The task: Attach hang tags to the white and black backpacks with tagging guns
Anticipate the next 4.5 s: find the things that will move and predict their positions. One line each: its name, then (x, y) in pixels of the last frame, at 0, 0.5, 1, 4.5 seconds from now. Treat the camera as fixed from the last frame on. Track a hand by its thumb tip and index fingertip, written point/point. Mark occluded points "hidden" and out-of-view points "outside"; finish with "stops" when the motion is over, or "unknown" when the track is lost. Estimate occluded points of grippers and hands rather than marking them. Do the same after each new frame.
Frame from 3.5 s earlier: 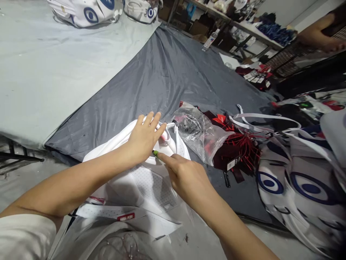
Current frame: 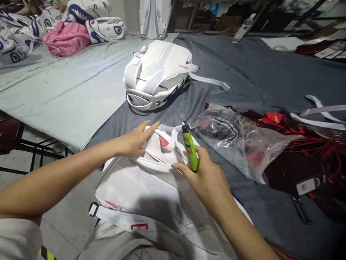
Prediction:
white shark-print backpack: (162, 191) (171, 187) (174, 188) (193, 196)
green pen-shaped tool: (190, 148) (169, 168) (161, 164) outside
left hand: (142, 150)/(157, 122) (141, 149)/(154, 120) (141, 148)/(155, 120) (174, 140)/(170, 121)
right hand: (175, 160)/(183, 148) (171, 168)/(159, 159) (165, 166)/(158, 156) (331, 177)/(313, 176)

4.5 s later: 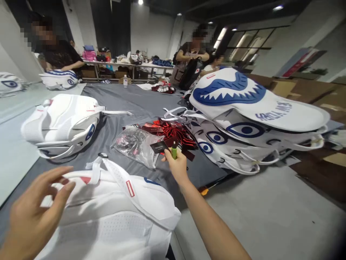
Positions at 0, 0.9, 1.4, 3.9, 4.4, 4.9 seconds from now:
white shark-print backpack: (111, 209) (118, 224) (120, 222) hidden (261, 95) (261, 95)
green pen-shaped tool: (174, 152) (123, 184) (87, 202) hidden (190, 146) (157, 154)
small black and red tag: (159, 147) (105, 184) hidden hidden hidden hidden
left hand: (78, 179)/(75, 164) (67, 218)/(56, 198) (65, 218)/(46, 198) (124, 149)/(124, 144) (102, 147)/(101, 144) (135, 165)/(135, 158)
right hand: (166, 150)/(165, 152) (120, 187)/(109, 183) (95, 198)/(95, 201) unknown

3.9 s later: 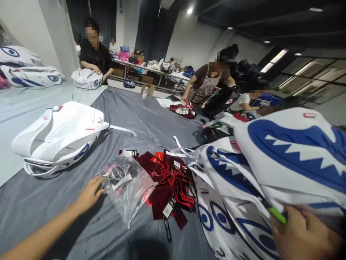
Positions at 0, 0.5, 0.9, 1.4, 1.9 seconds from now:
green pen-shaped tool: hidden (176, 229) (139, 207) hidden hidden
left hand: (104, 188)/(107, 179) (80, 179)/(84, 172) (104, 220)/(110, 207) (145, 228)/(147, 212) (131, 208)/(128, 191)

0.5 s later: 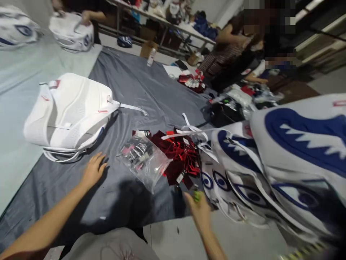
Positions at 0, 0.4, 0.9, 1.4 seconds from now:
green pen-shaped tool: (196, 195) (160, 179) hidden hidden
left hand: (107, 162)/(107, 155) (136, 191)/(138, 182) (168, 194)/(168, 183) (153, 180)/(148, 168)
right hand: (188, 194)/(193, 189) (158, 180)/(156, 173) (187, 216)/(181, 207) (186, 202)/(182, 195)

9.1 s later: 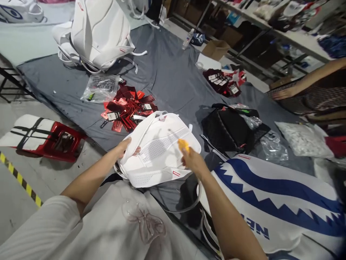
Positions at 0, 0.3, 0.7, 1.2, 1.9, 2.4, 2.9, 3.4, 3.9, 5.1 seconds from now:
white shark-print backpack: (159, 149) (155, 147) (154, 148) (157, 146) (171, 148) (175, 151) (173, 150) (176, 148) (177, 146) (174, 145)
yellow air gun with hose: (184, 146) (176, 143) (178, 143) (218, 170) (216, 179) (167, 188) (172, 201) (171, 201) (170, 202) (155, 204)
left hand: (131, 138)/(138, 145) (131, 139)/(139, 145) (143, 148)/(143, 141) (157, 176)/(160, 164) (177, 170)/(176, 158) (148, 141)/(148, 146) (148, 144)/(155, 150) (148, 142)/(156, 147) (147, 140)/(157, 147) (139, 190)/(143, 182)
right hand: (182, 150)/(181, 154) (167, 153)/(169, 159) (175, 150)/(176, 156) (209, 176)/(213, 184) (213, 182)/(217, 185) (169, 194)/(170, 194) (169, 202)/(171, 205) unknown

